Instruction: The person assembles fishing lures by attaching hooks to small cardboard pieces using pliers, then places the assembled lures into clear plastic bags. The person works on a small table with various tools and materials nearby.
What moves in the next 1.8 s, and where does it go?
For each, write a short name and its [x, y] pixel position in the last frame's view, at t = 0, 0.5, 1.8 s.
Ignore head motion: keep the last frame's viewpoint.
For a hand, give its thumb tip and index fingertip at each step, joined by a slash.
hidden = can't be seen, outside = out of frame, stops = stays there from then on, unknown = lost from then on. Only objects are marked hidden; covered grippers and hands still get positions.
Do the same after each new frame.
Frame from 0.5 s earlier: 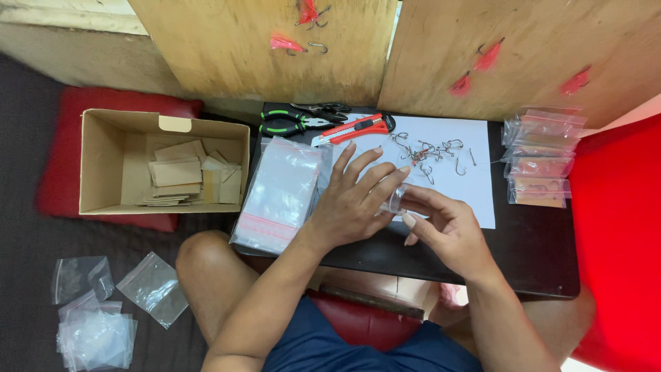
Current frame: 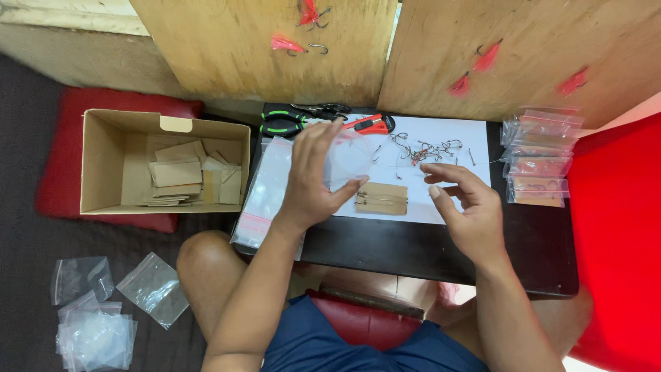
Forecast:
cardboard piece with hooks: [381, 198] [374, 200] [412, 161]
left hand: [365, 179]/[339, 123] [363, 181]/[336, 121] [371, 181]/[354, 125]
right hand: [433, 185]/[429, 168] [388, 202]/[381, 179] [404, 164]/[409, 154]

